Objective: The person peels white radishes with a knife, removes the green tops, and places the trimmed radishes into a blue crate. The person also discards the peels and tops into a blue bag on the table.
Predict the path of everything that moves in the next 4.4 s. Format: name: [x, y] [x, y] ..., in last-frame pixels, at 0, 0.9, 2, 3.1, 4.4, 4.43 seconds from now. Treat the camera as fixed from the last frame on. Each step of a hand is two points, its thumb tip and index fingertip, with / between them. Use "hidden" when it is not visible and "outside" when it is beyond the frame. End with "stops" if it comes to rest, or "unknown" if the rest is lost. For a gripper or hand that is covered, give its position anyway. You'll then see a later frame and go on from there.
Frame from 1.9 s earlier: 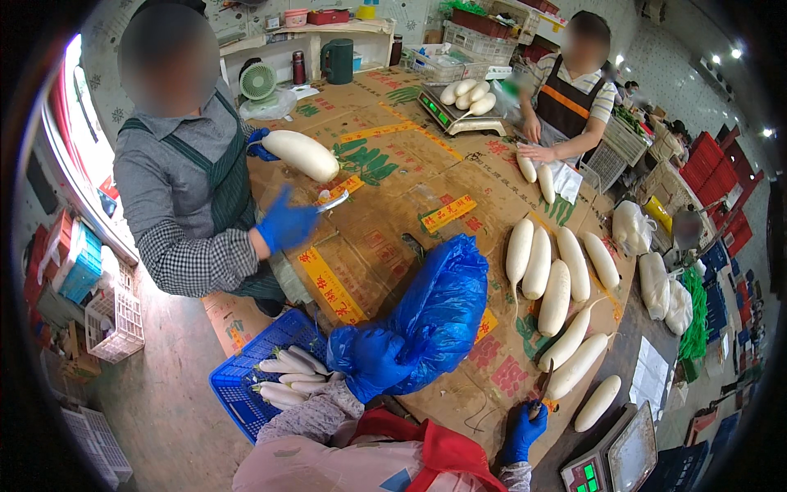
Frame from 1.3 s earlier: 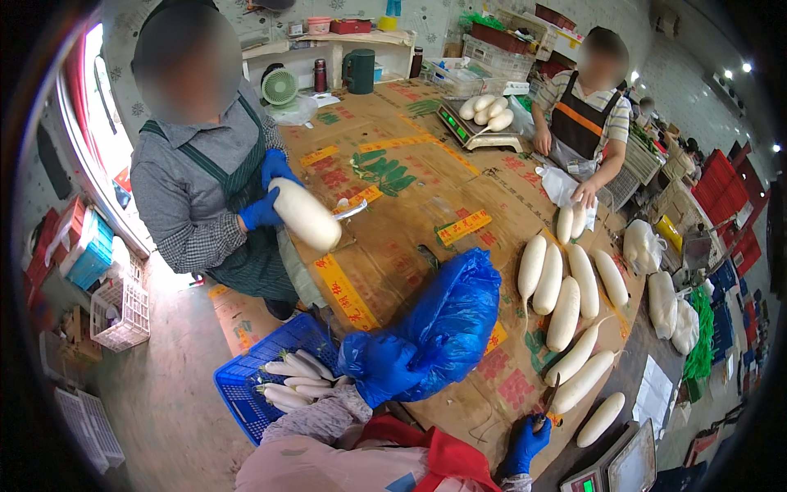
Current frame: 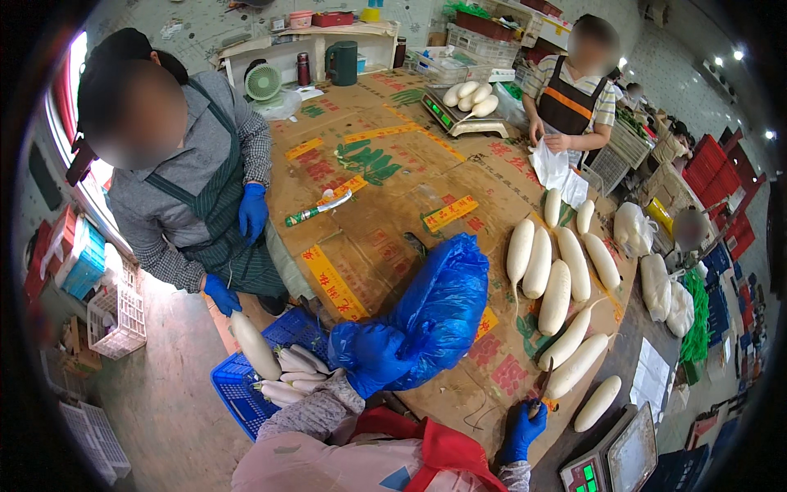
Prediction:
left hand: [415, 354]/[401, 343] [416, 348]/[400, 348] [422, 351]/[407, 347] [427, 358]/[407, 360] stops

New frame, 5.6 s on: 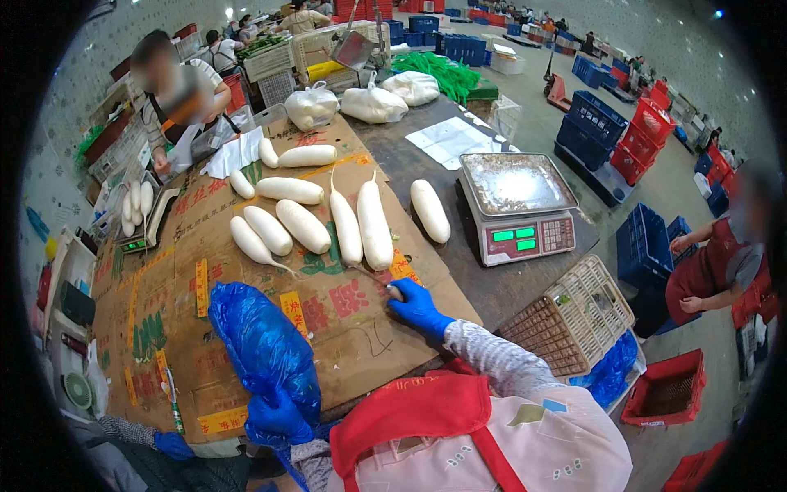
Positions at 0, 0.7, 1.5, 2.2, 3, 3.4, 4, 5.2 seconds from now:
blue plastic bag: [267, 353] [263, 356] [388, 300] [651, 397] [695, 408] hidden [614, 375] [614, 375]
wooden-handled knife: [379, 282] [448, 267] [468, 275] [472, 283] [472, 283] [472, 283] [472, 283] [461, 274]
left hand: [269, 382]/[269, 397] [263, 389]/[253, 391] [394, 337]/[382, 335] [624, 407]/[629, 402] [599, 353]/[611, 325] [523, 363]/[519, 344] [471, 382]/[466, 374] [400, 358]/[396, 349]
right hand: [393, 299]/[393, 288] [458, 295]/[464, 281] [467, 300]/[483, 280] [584, 410]/[598, 383] [672, 415]/[670, 404] [705, 387]/[706, 385] [522, 407]/[521, 404] [471, 298]/[474, 279]

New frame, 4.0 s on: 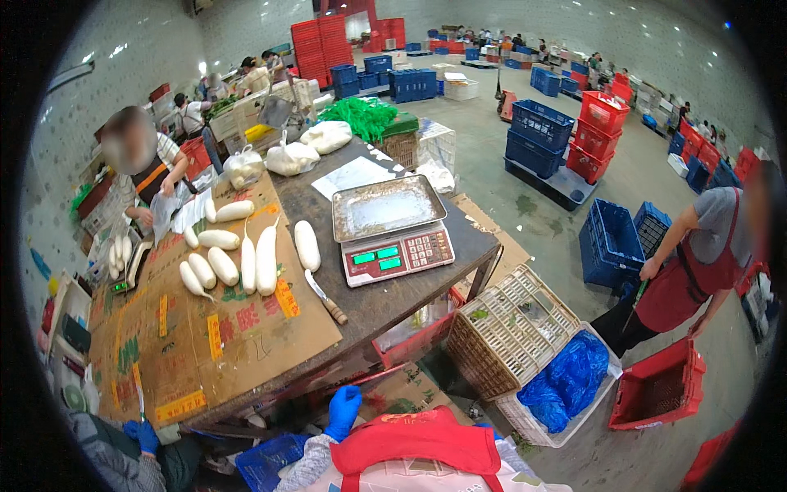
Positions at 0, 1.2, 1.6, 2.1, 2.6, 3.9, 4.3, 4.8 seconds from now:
left hand: [357, 389]/[354, 381] [287, 360]/[284, 352] [291, 363]/[288, 355] [290, 362]/[287, 357] [258, 353]/[256, 349] [253, 352]/[255, 345] [254, 351]/[256, 346] [225, 358]/[221, 355]
right hand: [460, 422]/[459, 420] [343, 309]/[344, 291] [342, 318]/[338, 299] [346, 317]/[341, 300] [351, 313]/[344, 296] [341, 318]/[340, 301] stops

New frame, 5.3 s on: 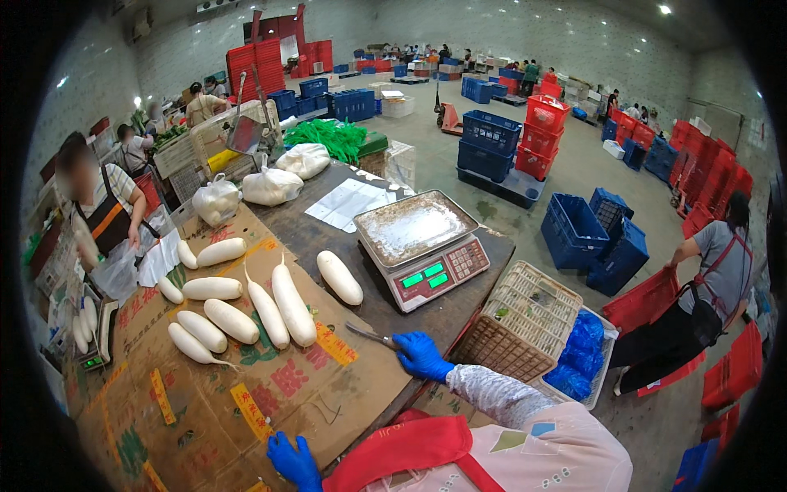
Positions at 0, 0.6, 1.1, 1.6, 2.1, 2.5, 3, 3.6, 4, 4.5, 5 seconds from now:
left hand: [296, 439]/[283, 437] [281, 446]/[280, 445] [279, 454]/[274, 450] [298, 460]/[281, 451] [286, 455]/[284, 454] [290, 439]/[288, 440] [271, 441]/[268, 437] outside outside [296, 437]/[292, 438] [305, 436]/[302, 439]
right hand: [400, 353]/[395, 338] [401, 355]/[396, 337] [403, 353]/[398, 337] [411, 347]/[406, 332] stops

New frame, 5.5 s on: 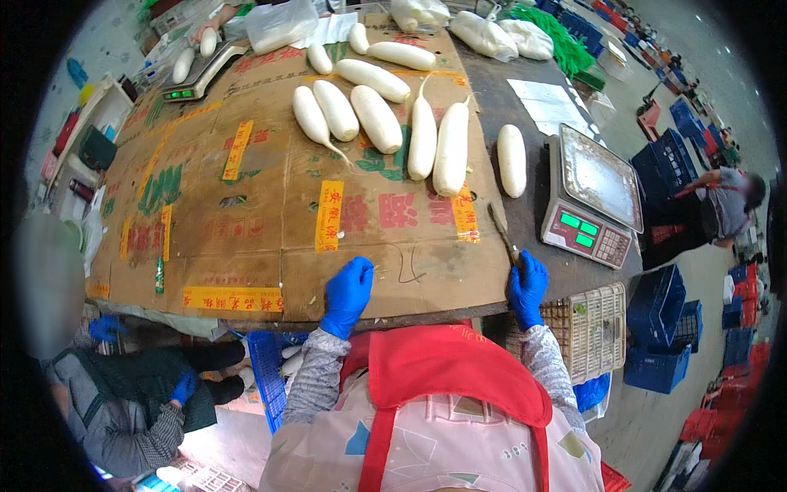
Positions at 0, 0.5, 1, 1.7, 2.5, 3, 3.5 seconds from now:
wooden-handled knife: [507, 239] [478, 253] [427, 231] [455, 233] [436, 233] [448, 214] [459, 200]
left hand: [369, 269]/[367, 269] [373, 268]/[368, 268] [377, 268]/[372, 270] [381, 271]/[375, 269] stops
right hand: [517, 269]/[524, 252] [489, 277]/[498, 258] [447, 257]/[445, 240] [477, 260]/[479, 242] [458, 260]/[457, 240] [469, 251]/[471, 227] [481, 245]/[482, 221]

